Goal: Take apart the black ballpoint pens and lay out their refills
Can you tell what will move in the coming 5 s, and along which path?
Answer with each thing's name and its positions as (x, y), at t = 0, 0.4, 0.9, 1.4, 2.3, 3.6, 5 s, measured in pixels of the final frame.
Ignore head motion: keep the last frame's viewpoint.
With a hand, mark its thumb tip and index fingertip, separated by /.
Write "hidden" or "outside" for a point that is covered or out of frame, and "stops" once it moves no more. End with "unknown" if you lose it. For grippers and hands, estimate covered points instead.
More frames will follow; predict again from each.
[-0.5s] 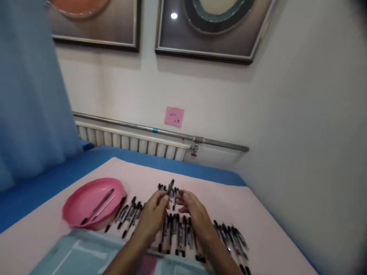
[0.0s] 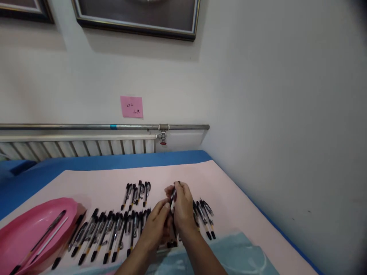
black ballpoint pen: (172, 199) (156, 203) (155, 207) (154, 206) (153, 205) (158, 200) (140, 199)
black pen cap: (175, 189) (164, 195) (166, 194) (166, 194) hidden (174, 187) (154, 205)
left hand: (169, 202)/(172, 202) (156, 200)/(158, 202) (156, 200)/(155, 211) (155, 199)/(156, 208) (154, 199)/(156, 208) (155, 205)/(159, 215) (146, 197)/(144, 197)
right hand: (178, 182)/(175, 185) (156, 193)/(159, 198) (157, 194)/(158, 200) (155, 193)/(156, 196) (156, 191)/(155, 194) (169, 185)/(169, 185) (146, 203)/(144, 205)

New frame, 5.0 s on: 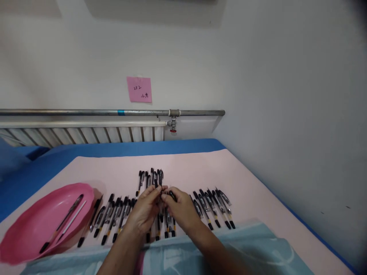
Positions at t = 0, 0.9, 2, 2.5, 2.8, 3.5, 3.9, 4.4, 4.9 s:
black ballpoint pen: (161, 191) (164, 173) (159, 178) stops
black pen cap: (171, 196) hidden (174, 174) (175, 171) (176, 172) (174, 173) (167, 177) stops
small metal pen tip: hidden hidden hidden (171, 179) (170, 188) (170, 188) (170, 186) stops
left hand: (163, 187)/(161, 187) (144, 175)/(147, 177) (144, 176)/(146, 179) (146, 177)/(148, 181) (146, 178)/(149, 182) (148, 179)/(150, 183) (149, 181)/(151, 184) (150, 184)/(153, 186) (150, 185)/(154, 188)
right hand: (164, 194)/(162, 196) (167, 173)/(168, 174) (171, 179)/(169, 179) (171, 176)/(168, 175) (173, 176)/(171, 175) (171, 177)/(169, 178) (171, 177)/(167, 174) (173, 178)/(169, 178) (170, 179)/(168, 179)

